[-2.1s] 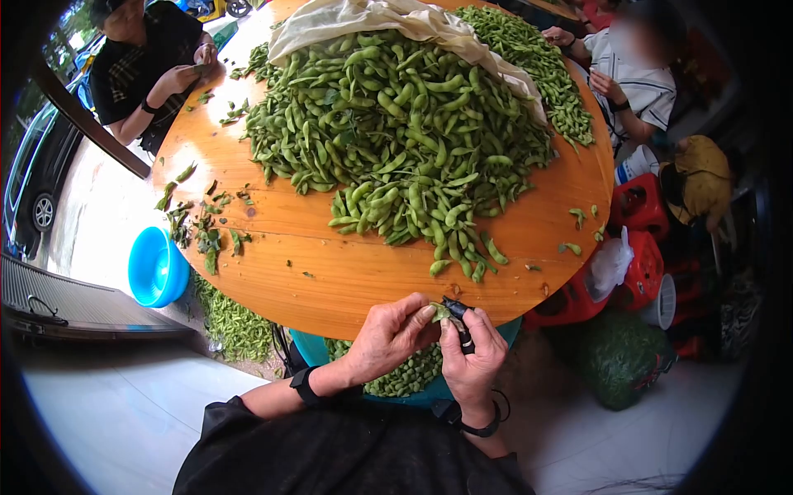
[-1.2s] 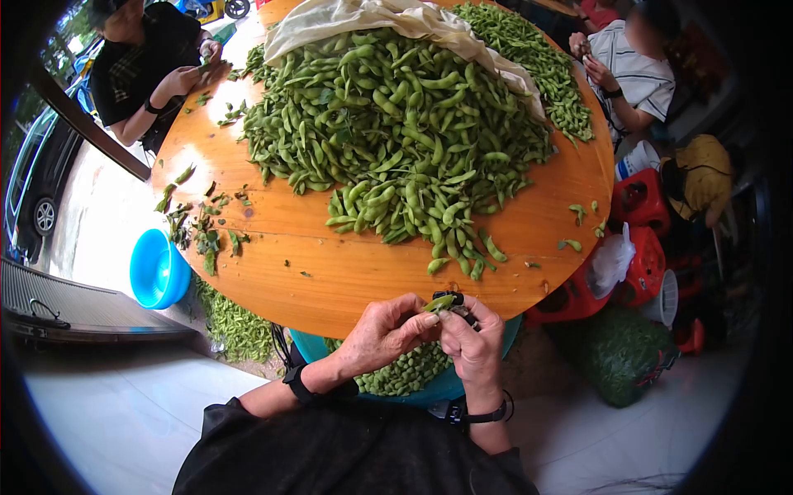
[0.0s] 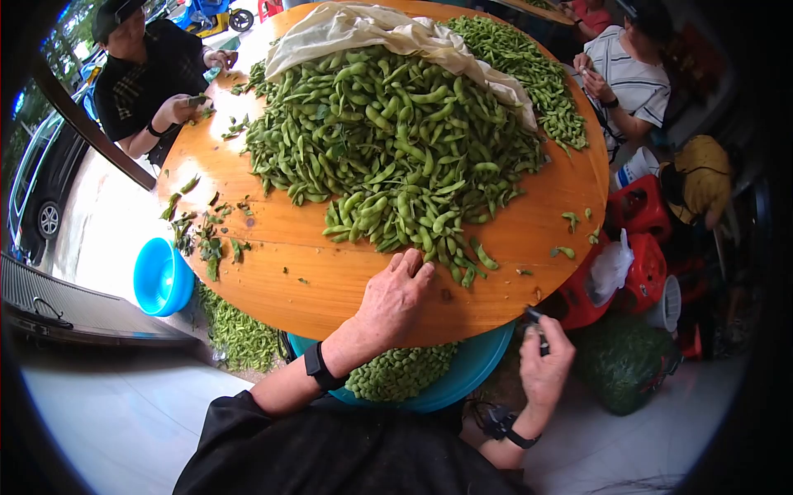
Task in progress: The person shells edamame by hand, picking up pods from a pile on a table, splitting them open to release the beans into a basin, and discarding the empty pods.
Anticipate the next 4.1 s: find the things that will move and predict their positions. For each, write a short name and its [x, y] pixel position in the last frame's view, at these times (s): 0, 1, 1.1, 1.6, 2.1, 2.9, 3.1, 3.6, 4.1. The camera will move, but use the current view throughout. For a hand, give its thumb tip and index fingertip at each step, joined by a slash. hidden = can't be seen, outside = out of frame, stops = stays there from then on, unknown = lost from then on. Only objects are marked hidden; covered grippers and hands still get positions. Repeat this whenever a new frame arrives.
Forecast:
small black shelling tool: [537, 327] [444, 318] [446, 322] [447, 328] [529, 267] [438, 291] [448, 300] stops
left hand: [424, 284]/[432, 265] [429, 319]/[416, 314] [432, 327]/[419, 311] [413, 337]/[431, 311] [416, 380]/[432, 369] [372, 289]/[368, 270] [385, 284]/[380, 273] [283, 265]/[280, 261] [330, 306]/[324, 292]
right hand: [531, 332]/[533, 320] [434, 326]/[433, 318] [434, 331]/[435, 321] [445, 337]/[447, 324] [528, 280]/[529, 259] [436, 299]/[433, 280] [445, 306]/[443, 291] [450, 307]/[448, 291] [449, 308]/[450, 297]

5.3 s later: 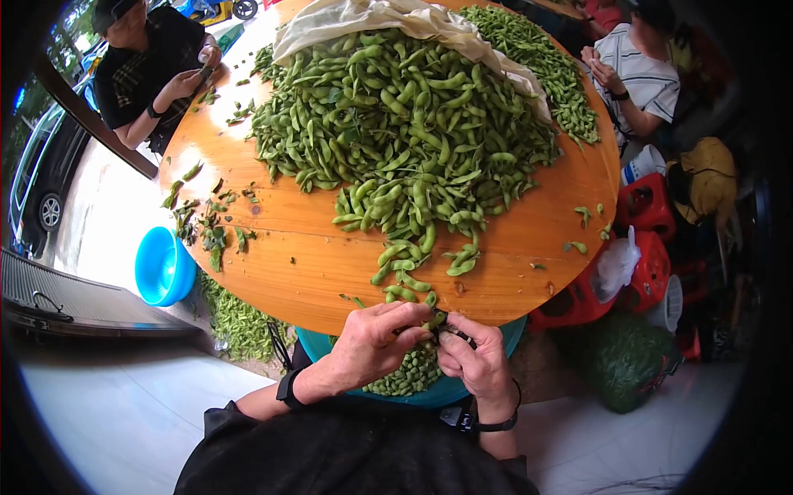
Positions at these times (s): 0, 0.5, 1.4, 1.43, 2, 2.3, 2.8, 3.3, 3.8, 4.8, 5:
curved green edamame pod: [435, 322] [431, 338] [423, 339] [422, 339] [418, 340] [412, 343] [416, 356] [415, 364] [422, 364] [433, 360] [428, 362]
small black shelling tool: [454, 332] [450, 337] [446, 360] [446, 360] [435, 348] [445, 342] [434, 348] [431, 356] [444, 346] stops
left hand: [425, 335]/[428, 313] [425, 347]/[424, 321] [424, 366]/[427, 351] [425, 366]/[429, 350] [415, 353]/[416, 336] [409, 353]/[407, 345] [406, 360]/[405, 365] [414, 382]/[409, 362] [412, 376]/[414, 359] [425, 362]/[420, 372] [425, 366]/[419, 375]
right hand: [444, 336]/[430, 327] [446, 347]/[437, 337] [438, 371]/[434, 359] [439, 370]/[434, 358] [428, 355]/[430, 343] [439, 353]/[439, 338] [428, 360]/[426, 349] [429, 365]/[423, 349] [428, 362]/[433, 346] [431, 365]/[434, 348] [435, 360]/[438, 342]

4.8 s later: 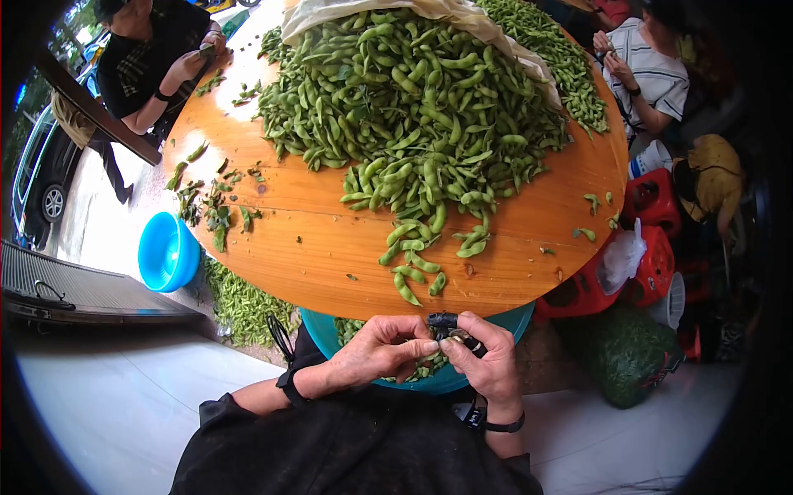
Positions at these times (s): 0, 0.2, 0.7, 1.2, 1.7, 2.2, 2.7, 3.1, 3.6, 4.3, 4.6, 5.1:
curved green edamame pod: [442, 343] [436, 345] [433, 353] [457, 331] [438, 309] [434, 309] [436, 326] [440, 337] [462, 350] [461, 349] [468, 350] [483, 330]
small black shelling tool: [455, 330] [456, 330] [458, 331] [488, 311] [475, 308] [493, 326] [477, 336] [479, 336] [489, 340] [484, 342] [489, 341] [520, 325]
left hand: [434, 345]/[428, 355] [434, 349]/[427, 359] [422, 357]/[440, 352] [455, 360]/[463, 336] [447, 321]/[453, 320] [444, 327]/[450, 323] [451, 330]/[446, 323] [455, 335]/[446, 334] [464, 332]/[454, 330] [459, 339]/[449, 340] [467, 341]/[455, 342] [463, 329]/[458, 337]
right hand: [440, 348]/[443, 331] [443, 344]/[447, 325] [447, 345]/[447, 327] [481, 318]/[474, 297] [456, 318]/[460, 296] [489, 329]/[492, 317] [468, 342]/[462, 334] [467, 340]/[460, 329] [476, 343]/[471, 335] [475, 355]/[465, 345] [481, 348]/[472, 342] [509, 331]/[509, 328]

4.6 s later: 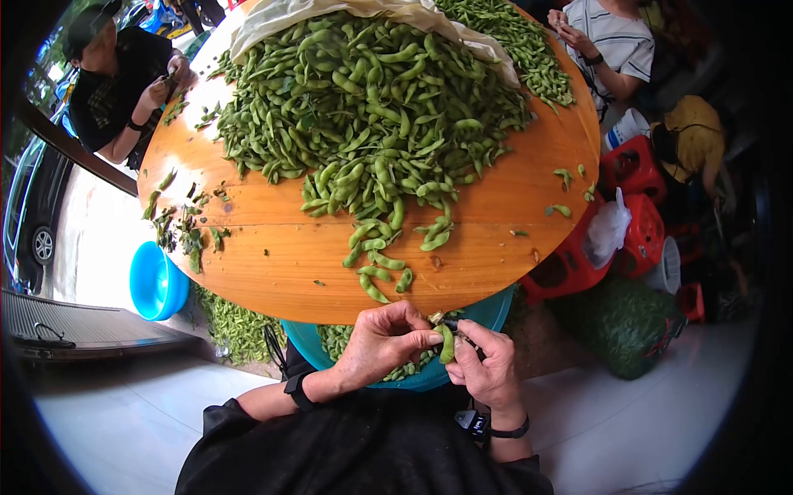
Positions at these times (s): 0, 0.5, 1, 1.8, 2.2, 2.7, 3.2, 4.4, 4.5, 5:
curved green edamame pod: [446, 344] [460, 322] [439, 328] [439, 327] [467, 329] [542, 326] hidden hidden hidden hidden
plump green edamame pod: [372, 290] [372, 290] [372, 290] [372, 290] [372, 290] [372, 290] [397, 295] [420, 314] [418, 319] [427, 312]
small black shelling tool: [462, 333] [494, 313] [462, 324] [457, 323] [485, 323] [591, 334] [439, 315] [430, 310] [428, 313] [441, 310]
left hand: [438, 335]/[426, 337] [432, 323]/[428, 332] [443, 339]/[438, 345] [434, 328]/[435, 344] [409, 296]/[456, 336] [369, 337]/[390, 322] [374, 312]/[380, 292] [404, 319]/[404, 317] [400, 315]/[402, 318] [416, 329]/[406, 309]
right hand: [454, 341]/[445, 335] [482, 321]/[483, 317] [445, 338]/[452, 317] [443, 335]/[453, 317] [473, 329]/[470, 319] [587, 325]/[588, 318] [430, 325]/[427, 315] [426, 323]/[419, 311] [422, 325]/[418, 314] [432, 322]/[431, 312]

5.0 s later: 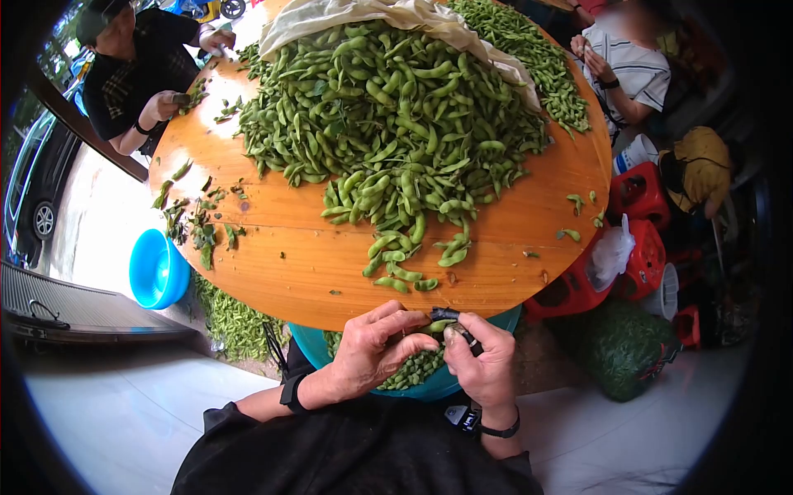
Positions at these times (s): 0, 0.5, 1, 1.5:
plump green edamame pod: [441, 325] [428, 329] [416, 332] [430, 323]
small black shelling tool: [456, 324] [446, 337] [434, 336] [455, 323]
left hand: [432, 342]/[422, 322] [418, 337]/[424, 320] [418, 339]/[419, 330] [416, 330]/[420, 342]
right hand: [446, 335]/[446, 326] [441, 342]/[442, 332] [431, 343]/[431, 332] [446, 330]/[447, 318]

